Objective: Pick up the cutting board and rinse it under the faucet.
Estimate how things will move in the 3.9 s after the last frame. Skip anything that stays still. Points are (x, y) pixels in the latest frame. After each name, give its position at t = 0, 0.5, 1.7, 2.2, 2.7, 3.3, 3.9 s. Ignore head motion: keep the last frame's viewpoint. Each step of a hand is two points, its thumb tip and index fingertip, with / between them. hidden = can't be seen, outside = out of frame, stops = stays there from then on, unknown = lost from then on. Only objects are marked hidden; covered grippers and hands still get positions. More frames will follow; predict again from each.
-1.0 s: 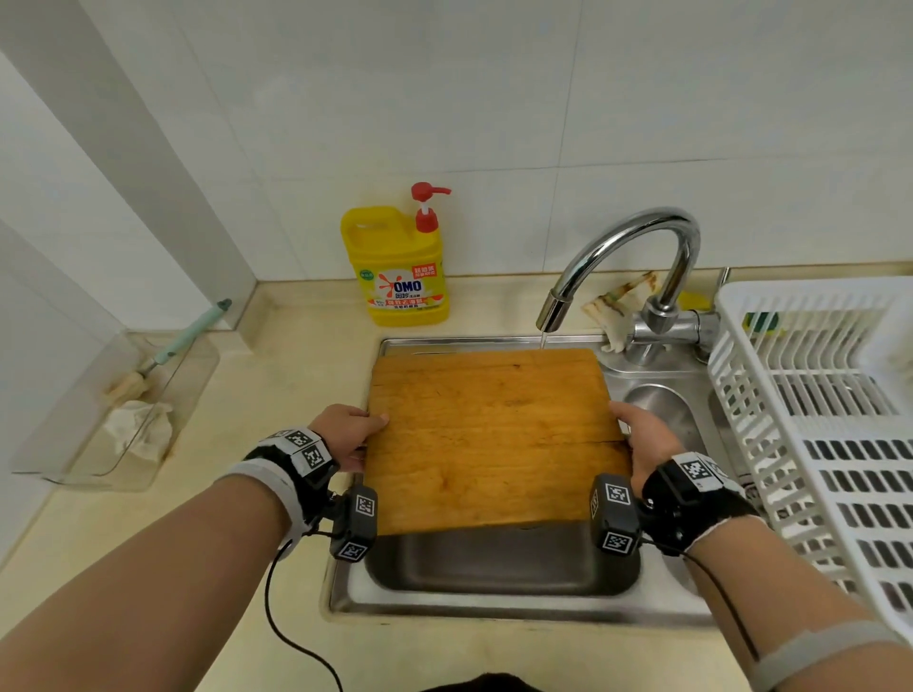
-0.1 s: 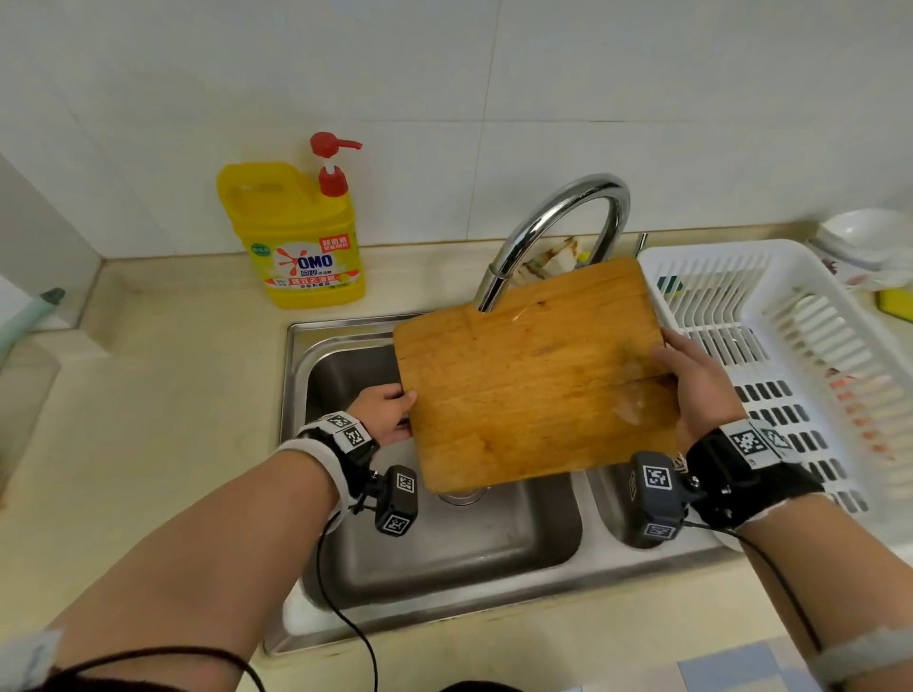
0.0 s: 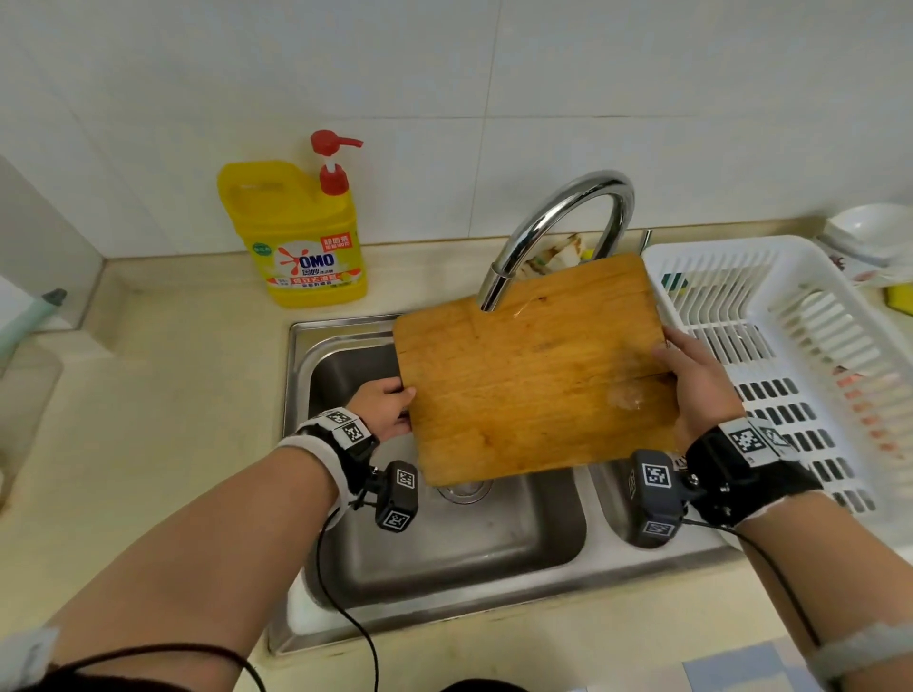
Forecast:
wooden cutting board: (536, 371) (443, 376) (476, 418) (537, 415) (470, 426) (386, 426) (465, 494)
left hand: (414, 393)/(420, 386) (322, 372)/(317, 373) (353, 432)/(348, 448) (429, 435)/(419, 435) (362, 434)/(344, 429) (324, 440)/(287, 413) (402, 466)/(350, 416)
right hand: (649, 343)/(654, 318) (548, 357)/(553, 338) (574, 353)/(564, 372) (637, 347)/(629, 350) (572, 398)/(566, 381) (487, 423)/(501, 379) (488, 441)/(489, 381)

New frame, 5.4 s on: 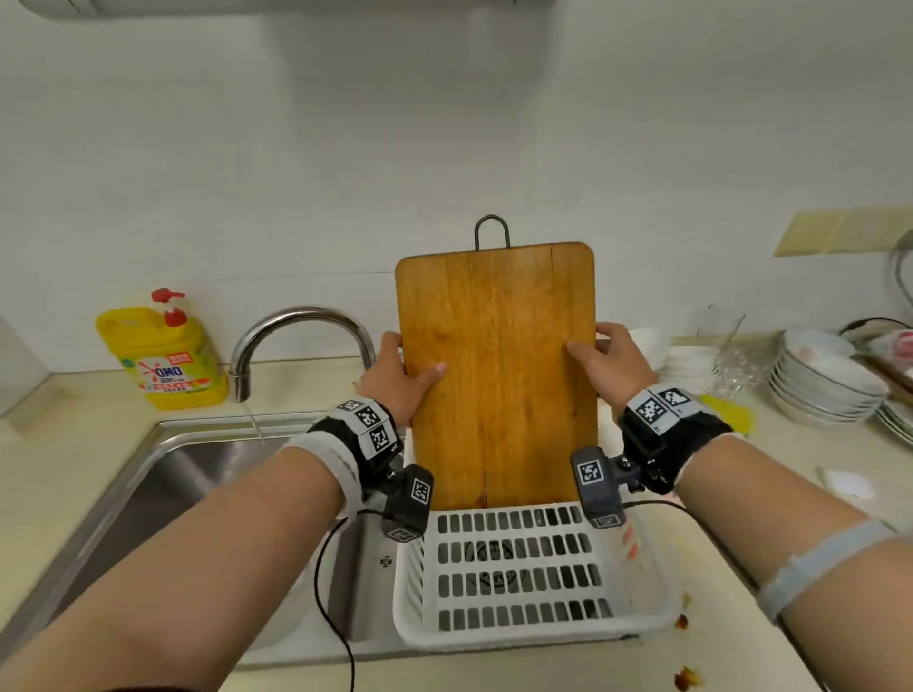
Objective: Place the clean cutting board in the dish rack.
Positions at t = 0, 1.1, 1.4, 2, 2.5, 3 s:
wooden cutting board: (501, 377) (504, 443) (504, 448) (506, 456) stops
left hand: (449, 358)/(412, 342) (466, 383)/(446, 395) (466, 387)/(447, 403) (456, 386)/(451, 409) (429, 379)/(435, 378) (369, 395)/(371, 394)
right hand: (569, 333)/(582, 326) (562, 374)/(565, 400) (552, 383)/(559, 404) (550, 388)/(557, 412) (498, 380)/(494, 378) (409, 375)/(416, 363)

